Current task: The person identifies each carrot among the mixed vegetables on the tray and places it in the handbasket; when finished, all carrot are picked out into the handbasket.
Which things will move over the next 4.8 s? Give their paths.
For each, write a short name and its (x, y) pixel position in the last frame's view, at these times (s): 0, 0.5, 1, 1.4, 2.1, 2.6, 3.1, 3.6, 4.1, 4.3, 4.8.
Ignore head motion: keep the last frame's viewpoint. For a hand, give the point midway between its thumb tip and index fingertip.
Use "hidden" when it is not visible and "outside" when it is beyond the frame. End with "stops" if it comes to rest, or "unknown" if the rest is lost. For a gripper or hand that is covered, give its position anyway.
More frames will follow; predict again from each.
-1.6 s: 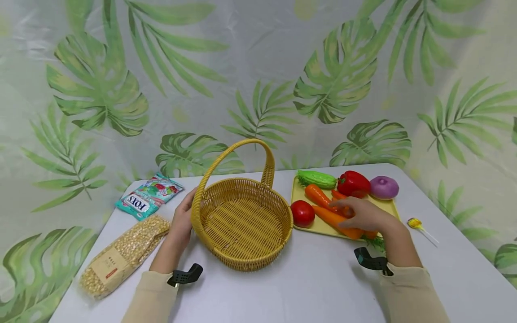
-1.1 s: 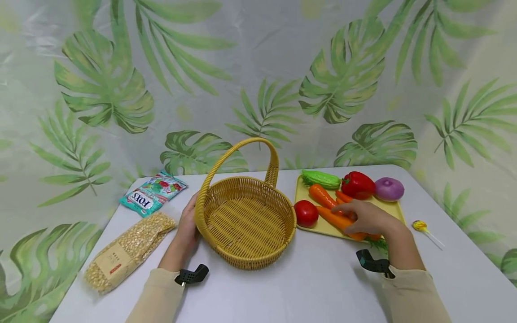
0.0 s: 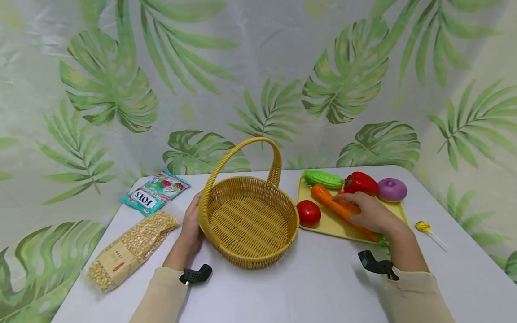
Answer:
orange carrot with green leaves: (339, 211) (327, 199) (292, 198) (265, 201) (240, 218) (233, 230) (232, 236) stops
right hand: (343, 209) (329, 198) (295, 202) (271, 206) (246, 220) (241, 231) (239, 237) (239, 236) (241, 229) (243, 224) (257, 212)

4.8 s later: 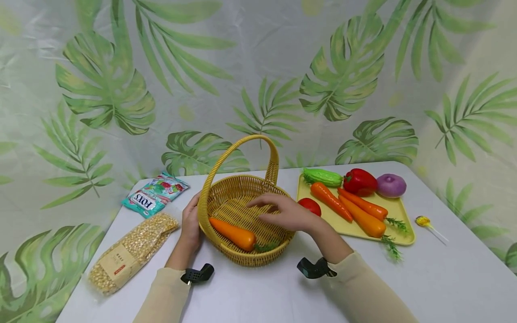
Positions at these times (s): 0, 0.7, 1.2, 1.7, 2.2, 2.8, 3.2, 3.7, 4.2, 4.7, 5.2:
right hand: (257, 211) (288, 190) (306, 182) (317, 182) (321, 185) (320, 193) (322, 195) (322, 195) (324, 193) (325, 187) (322, 183)

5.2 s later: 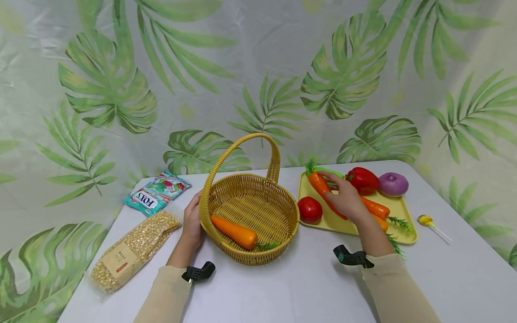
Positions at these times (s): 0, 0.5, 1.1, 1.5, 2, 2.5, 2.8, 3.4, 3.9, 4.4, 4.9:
darker orange carrot with green leaves: (326, 193) (318, 192) (302, 195) (294, 196) (281, 198) (266, 201) (257, 208) (252, 219) (252, 223) stops
right hand: (324, 182) (315, 183) (300, 186) (292, 187) (280, 190) (265, 195) (256, 203) (249, 213) (248, 216) stops

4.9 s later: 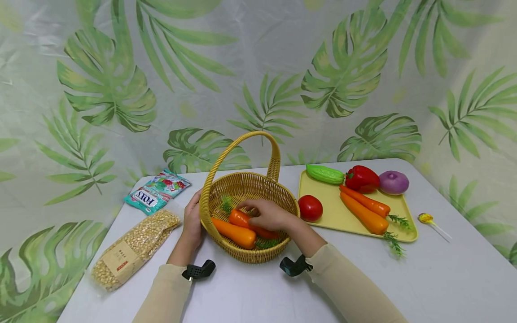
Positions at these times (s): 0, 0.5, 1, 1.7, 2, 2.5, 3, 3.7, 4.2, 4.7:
right hand: (246, 215) (249, 207) (267, 192) (298, 186) (308, 184) (320, 184) (332, 185) (343, 191) (351, 195) (354, 197)

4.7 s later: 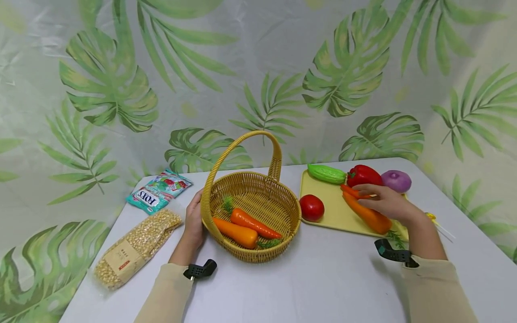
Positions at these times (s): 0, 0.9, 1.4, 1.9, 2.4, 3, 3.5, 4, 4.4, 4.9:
orange carrot with green leaves: (368, 214) (366, 217) (365, 217) (364, 216) (361, 213) (348, 202) (333, 198) (314, 197) (300, 198) (282, 199)
right hand: (356, 197) (353, 208) (355, 211) (356, 214) (354, 210) (342, 197) (327, 194) (309, 192) (295, 193) (278, 193)

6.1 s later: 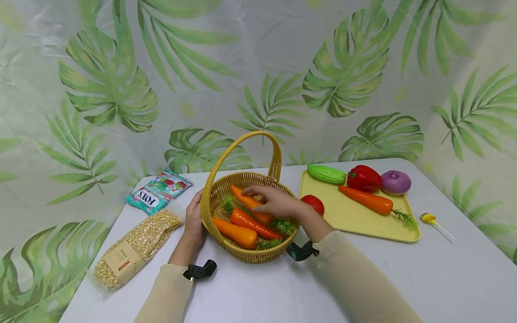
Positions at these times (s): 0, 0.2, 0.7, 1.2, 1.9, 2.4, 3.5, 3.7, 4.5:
right hand: (251, 202) (250, 204) (251, 208) (252, 212) (256, 204) (267, 201) (311, 186) (320, 185) (346, 183)

